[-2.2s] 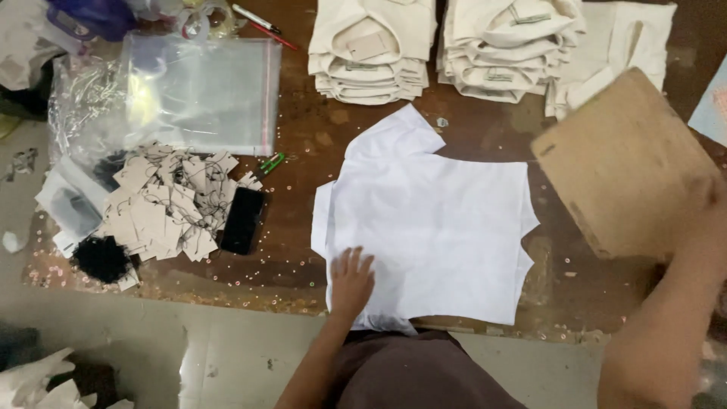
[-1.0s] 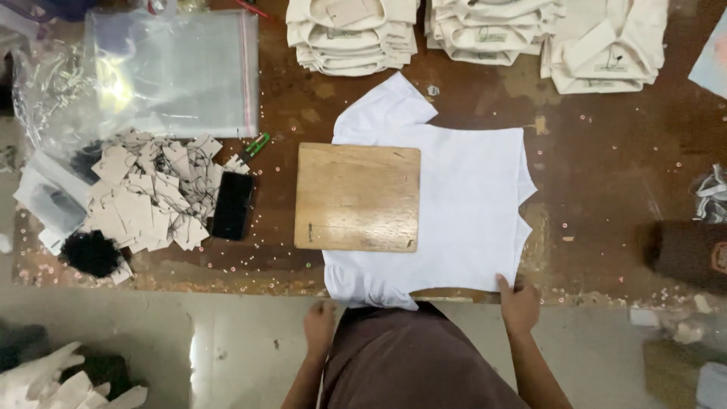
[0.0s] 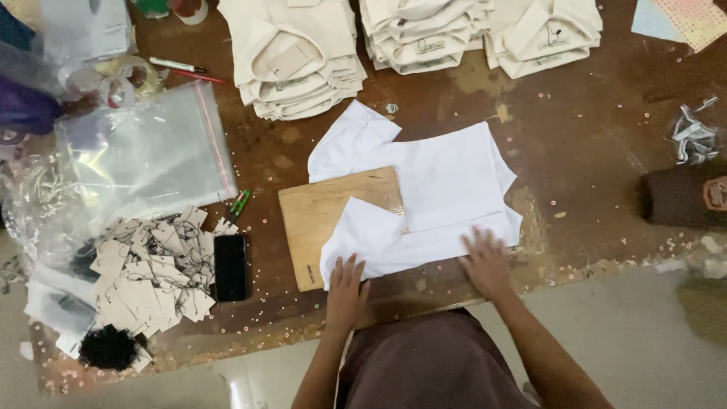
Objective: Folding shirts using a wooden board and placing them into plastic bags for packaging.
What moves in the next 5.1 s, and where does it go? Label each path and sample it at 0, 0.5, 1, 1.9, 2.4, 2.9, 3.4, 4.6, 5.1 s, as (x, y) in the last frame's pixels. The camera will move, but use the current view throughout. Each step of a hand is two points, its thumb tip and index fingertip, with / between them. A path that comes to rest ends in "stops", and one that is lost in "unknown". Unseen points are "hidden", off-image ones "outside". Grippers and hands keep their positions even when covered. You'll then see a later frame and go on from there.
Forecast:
wooden folding board: (329, 216) (329, 216) (329, 216) (329, 216) (329, 216) (301, 222) (419, 262) (449, 225) (494, 208)
white short-sleeved shirt: (420, 204) (417, 190) (412, 213) (411, 211) (352, 242) (334, 247) (356, 233) (352, 210) (344, 220)
left hand: (369, 284)/(364, 264) (343, 142)/(324, 125) (343, 228)/(350, 226) (500, 245)/(498, 237) (328, 286)/(333, 288) (305, 284)/(303, 296) (359, 301)/(356, 287) (354, 258)/(353, 263) (350, 267)/(350, 278)
right hand: (459, 260)/(460, 237) (460, 143)/(454, 126) (481, 184)/(480, 173) (479, 157)/(478, 151) (317, 195)/(312, 188) (333, 201)/(334, 187) (415, 214)/(407, 208) (454, 270)/(447, 245) (387, 190)/(388, 163)

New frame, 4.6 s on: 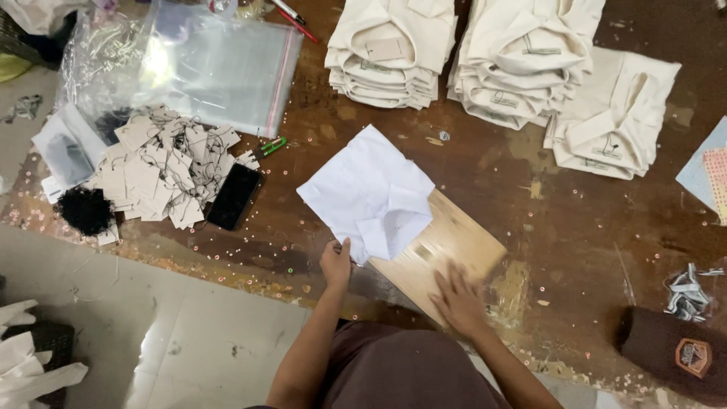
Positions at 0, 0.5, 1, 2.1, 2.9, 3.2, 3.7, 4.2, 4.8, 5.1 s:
wooden folding board: (441, 256) (485, 262) stops
white short-sleeved shirt: (367, 195) (355, 199) (313, 186) (328, 175) (404, 239) (447, 258) (409, 281) (385, 220) (371, 198) (360, 208)
clear plastic bag: hidden hidden hidden (197, 37) (310, 194) (331, 206) (348, 206) (371, 197) (360, 216) (356, 216)
left hand: (346, 239)/(341, 243) (338, 244)/(332, 254) (312, 208)/(303, 191) (246, 82)/(249, 86) (344, 258)/(340, 258) (376, 277)/(374, 258) (382, 222)/(400, 219) (425, 289)/(439, 276) (423, 323)/(439, 307) (391, 301)/(395, 270)
right hand: (430, 292)/(434, 268) (406, 193)/(418, 171) (327, 192)/(327, 193) (337, 183)/(344, 187) (412, 244)/(417, 247) (447, 266)/(450, 267) (423, 297)/(429, 292) (403, 274)/(409, 251) (368, 234)/(380, 219) (361, 241)/(366, 215)

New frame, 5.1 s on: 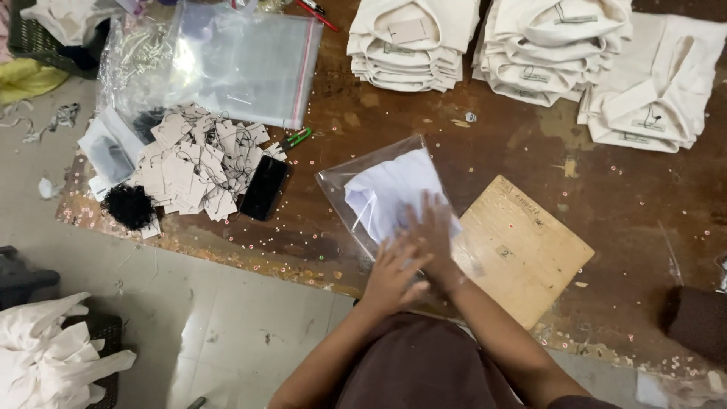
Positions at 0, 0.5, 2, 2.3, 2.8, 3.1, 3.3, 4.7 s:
white short-sleeved shirt: (398, 199) (394, 214) (403, 179) (403, 179) (403, 179) (403, 179) (402, 207) hidden
clear plastic bag: (392, 207) (394, 221) (407, 194) (405, 192) (402, 195) (400, 196) (401, 204) hidden
left hand: (432, 289)/(435, 259) (378, 249)/(348, 244) (382, 274)/(385, 259) (372, 253)/(377, 258) (342, 255)/(345, 236) (354, 260)/(352, 259) (351, 249)/(348, 251) (451, 340)/(467, 340)
right hand: (397, 233)/(401, 206) (408, 236)/(427, 207) (391, 278)/(390, 272) (393, 282)/(398, 279) (533, 254)/(538, 242) (462, 251)/(459, 249) (462, 239)/(462, 242) (472, 335)/(465, 327)

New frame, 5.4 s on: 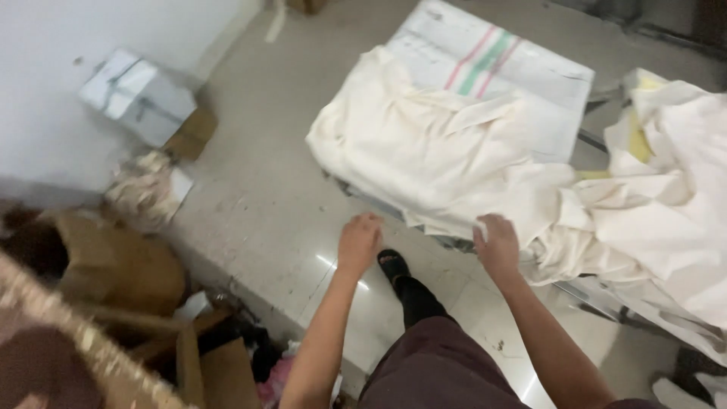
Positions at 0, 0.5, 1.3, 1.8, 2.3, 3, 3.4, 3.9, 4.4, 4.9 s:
cream long-sleeved shirt: (432, 153) (432, 138) (392, 139) (310, 250) outside outside outside outside outside outside
left hand: (379, 232)/(381, 223) (377, 188)/(370, 185) (284, 184)/(261, 162) (301, 392)/(296, 381) outside outside outside outside outside outside
right hand: (475, 230)/(477, 224) (491, 234)/(493, 223) (546, 150)/(554, 147) (321, 149)/(319, 139) outside outside outside outside outside outside

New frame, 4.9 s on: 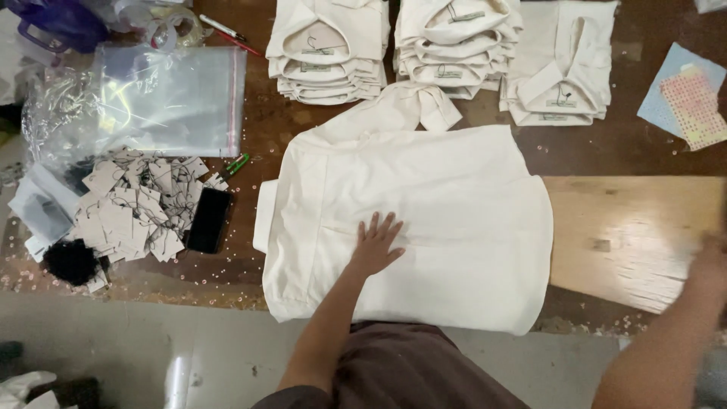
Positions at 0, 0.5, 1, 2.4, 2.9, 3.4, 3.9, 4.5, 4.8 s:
wooden folding board: (630, 241) (355, 230) (301, 218) (277, 202) stops
cream long-sleeved shirt: (407, 225) (383, 226) (383, 226) (409, 227) (408, 211) (407, 211) (407, 207) (400, 202) (400, 231)
left hand: (401, 251)/(399, 224) (234, 264)/(241, 257) (240, 242)/(231, 228) (266, 237)/(251, 219) (273, 289)/(263, 291) (343, 244)/(347, 231) (293, 195)/(289, 192) (303, 168)/(299, 164) (292, 224)/(290, 218)
right hand: (682, 238)/(683, 237) (410, 232)/(417, 230) (323, 271)/(330, 255) (443, 286)/(458, 277) (469, 291)/(489, 289) (422, 156)/(436, 146) (506, 195)/(516, 190) (493, 208)/(493, 201) (488, 244)/(490, 235)

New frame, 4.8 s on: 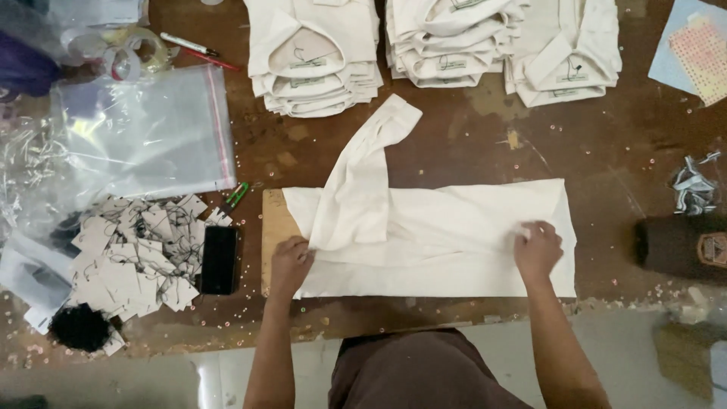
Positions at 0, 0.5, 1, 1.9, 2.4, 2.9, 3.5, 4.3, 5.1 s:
cream long-sleeved shirt: (426, 241) (418, 241) (425, 252) (417, 244) (432, 238) (434, 235) (420, 242) (400, 248) (331, 254)
left hand: (313, 254)/(311, 248) (314, 253)/(311, 249) (315, 258)/(330, 250) (384, 262)/(377, 241) (497, 255)/(497, 229) (539, 275)/(549, 254) (561, 302)/(555, 270) (506, 304)/(475, 295) (290, 299)/(295, 298)
right hand: (517, 239)/(518, 230) (388, 126)/(397, 121) (356, 217)/(373, 196) (411, 212)/(414, 190) (575, 191)/(582, 172) (557, 211)/(552, 191) (544, 213)/(546, 200) (509, 250)/(498, 246) (284, 215)/(284, 207)

